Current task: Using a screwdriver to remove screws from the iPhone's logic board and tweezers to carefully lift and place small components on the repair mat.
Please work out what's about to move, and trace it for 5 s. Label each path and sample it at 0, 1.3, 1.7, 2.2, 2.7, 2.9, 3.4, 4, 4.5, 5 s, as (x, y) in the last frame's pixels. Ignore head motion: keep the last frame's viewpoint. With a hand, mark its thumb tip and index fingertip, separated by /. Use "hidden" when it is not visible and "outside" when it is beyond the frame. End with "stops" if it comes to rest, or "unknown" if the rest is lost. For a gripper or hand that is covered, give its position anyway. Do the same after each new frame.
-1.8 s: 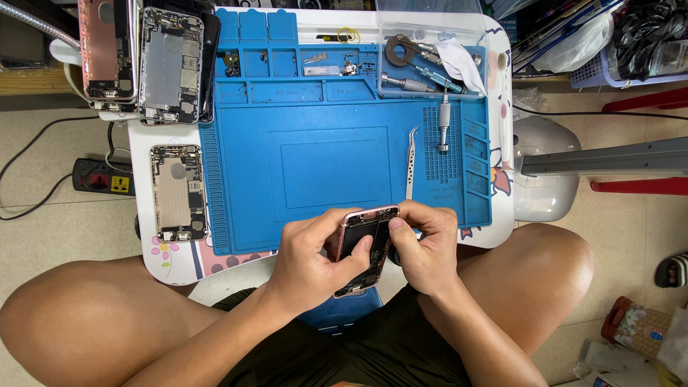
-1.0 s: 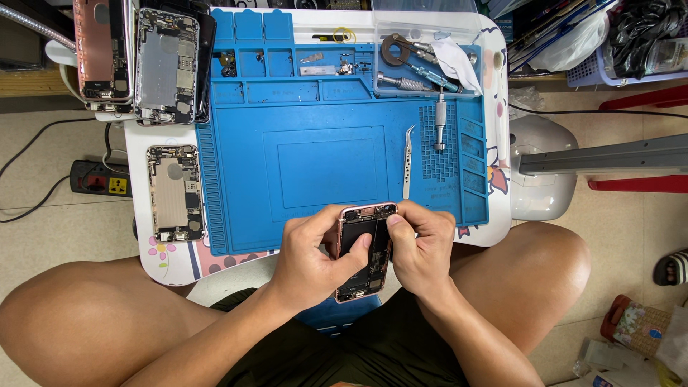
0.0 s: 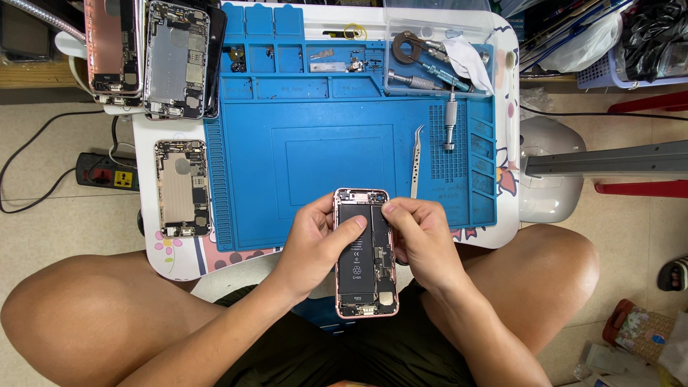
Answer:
opened rose-gold iPhone with black battery: (365, 254) (364, 239) (360, 192) stops
silver precision screwdriver: (450, 119) (450, 119) (450, 119) (450, 119) (454, 117) (459, 119) (415, 127) (409, 128) (379, 146) (373, 148)
left hand: (368, 218)/(370, 206) (369, 214)/(370, 197) (351, 186)/(340, 147) (353, 187)/(341, 148) (353, 188)/(341, 151) (351, 188)/(340, 151) (372, 226)/(360, 185) (377, 225)/(362, 186) stops
right hand: (383, 207)/(379, 226) (386, 198)/(374, 209) (378, 165)/(371, 167) (376, 164)/(384, 179) (447, 129)/(459, 124) (457, 129)/(466, 117) (412, 121)/(412, 121) (404, 125)/(403, 129) (367, 152)/(375, 143) (365, 152)/(372, 146)

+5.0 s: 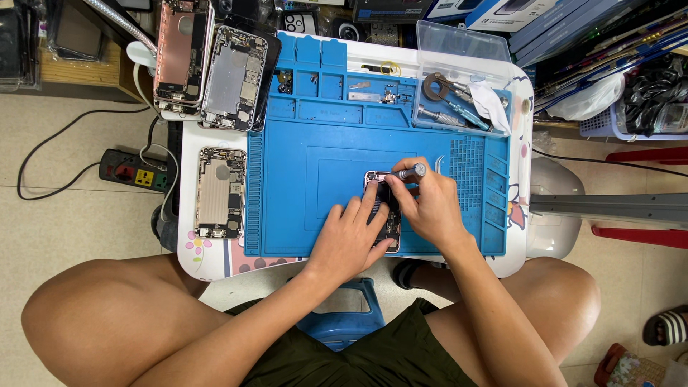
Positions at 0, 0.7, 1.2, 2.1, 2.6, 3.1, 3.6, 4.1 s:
right hand: (391, 176)/(397, 171) (390, 179)/(395, 171) (389, 179)/(395, 171) (394, 166)/(388, 159) (394, 168)/(392, 165) stops

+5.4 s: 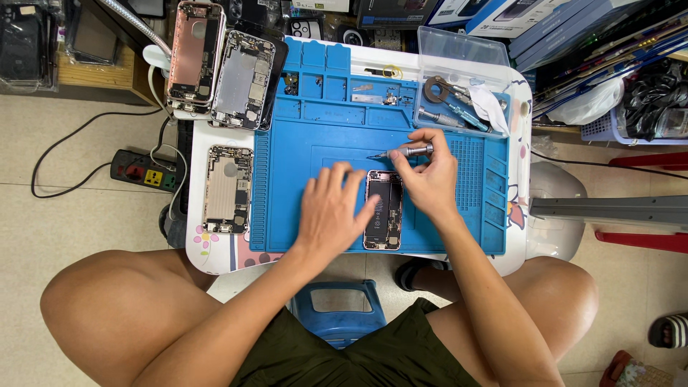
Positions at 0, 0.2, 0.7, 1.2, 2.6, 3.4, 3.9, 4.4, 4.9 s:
silver precision screwdriver: (404, 152) (404, 153) (409, 151) (411, 151) (411, 153) (408, 172) (409, 171) (394, 170) (390, 167)
left hand: (377, 197)/(363, 175) (369, 184)/(355, 163) (371, 181)/(359, 159) (373, 182)/(356, 157) (365, 181)/(355, 164) (386, 218)/(378, 183) stops
right hand: (396, 154)/(412, 140) (395, 155)/(412, 140) (402, 153)/(417, 139) (403, 153)/(420, 138) (404, 155)/(421, 140) (398, 171)/(418, 168) (400, 170)/(420, 168) (387, 170)/(393, 165) (392, 165)/(384, 159)

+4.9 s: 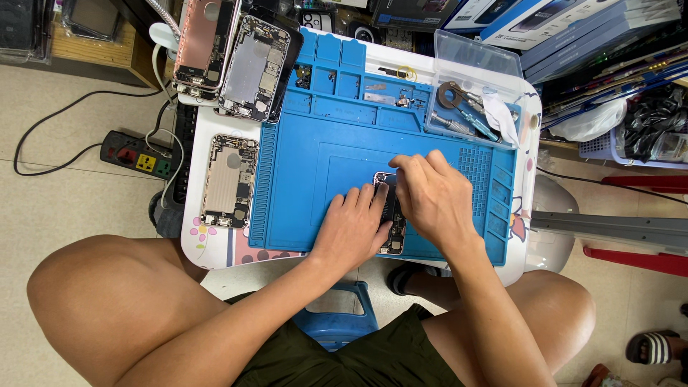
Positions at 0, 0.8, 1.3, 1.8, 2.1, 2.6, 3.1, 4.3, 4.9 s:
right hand: (404, 170)/(395, 163) (407, 175)/(399, 168) (405, 175)/(400, 171) (400, 176)/(397, 171) (404, 179)/(398, 172) (408, 182)/(400, 174) stops

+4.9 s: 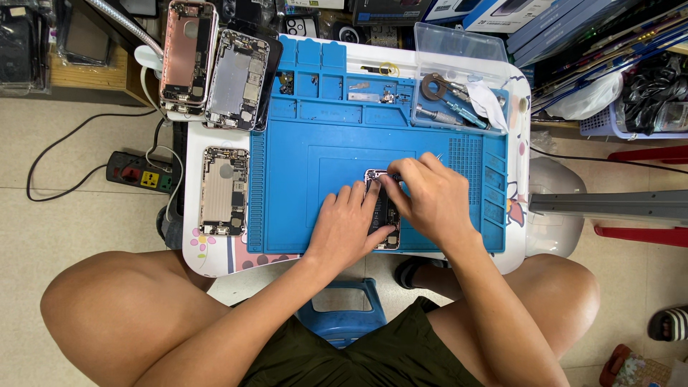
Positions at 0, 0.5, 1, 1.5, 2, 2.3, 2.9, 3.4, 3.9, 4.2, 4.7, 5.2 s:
opened rose-gold iPhone with black battery: (382, 210) (383, 210) (382, 210) (382, 211) (377, 206) (373, 203) (354, 196) (354, 196) (354, 196) (356, 197) (371, 203) (363, 235)
silver precision screwdriver: (393, 175) (390, 175) (389, 175) (417, 167) (447, 157) (442, 163) (435, 163) (411, 171) (415, 169) (420, 164) (429, 173) (446, 217)
left hand: (390, 232)/(376, 183) (392, 231)/(376, 183) (391, 231)/(376, 183) (390, 228)/(377, 179) (378, 231)/(375, 191) (377, 233)/(378, 191) (376, 219)/(379, 190) (377, 216)/(382, 189) (377, 216)/(383, 187) (376, 216)/(381, 192) (399, 226)/(400, 190) (402, 257)/(396, 227)
right hand: (388, 177)/(391, 172) (385, 177)/(388, 171) (383, 181)/(387, 178) (409, 165)/(422, 151) (443, 145)/(447, 150) (432, 153)/(437, 159) (421, 164)/(429, 161) (398, 176)/(403, 168) (400, 173)/(404, 167) (409, 165)/(411, 159) (431, 173)/(423, 164) (430, 221)/(422, 218)

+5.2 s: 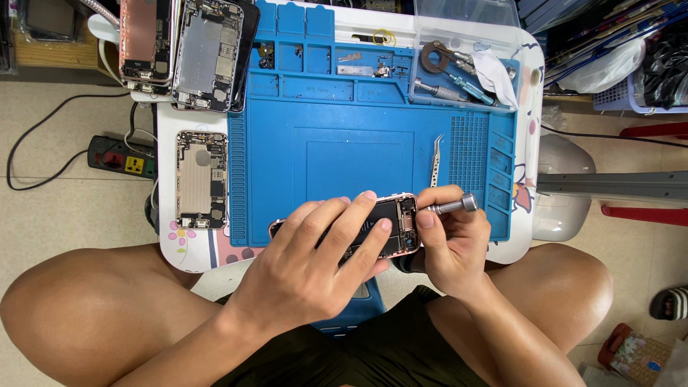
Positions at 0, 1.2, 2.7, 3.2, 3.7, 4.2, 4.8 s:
opened rose-gold iPhone with black battery: (346, 232) (354, 215) (356, 192) stops
silver precision screwdriver: (443, 207) (500, 145) hidden hidden hidden hidden hidden
silver screwdriver with yellow cap: hidden hidden (484, 79) (506, 108) (413, 208) (499, 67) hidden
crumpled white cloth: (495, 76) (495, 76) (499, 58) (532, 55) stops
left hand: (391, 257)/(384, 223) (379, 234)/(362, 214) (375, 213)/(378, 187) (392, 206)/(392, 180) (393, 208)/(401, 193) (386, 185)/(374, 144) (392, 196)/(391, 167)
right hand: (425, 212)/(417, 208) (489, 136)/(475, 147) (494, 80)/(494, 79) (577, 103)/(535, 126) (428, 203)/(411, 197) (502, 79)/(500, 68) (484, 74)/(482, 67)

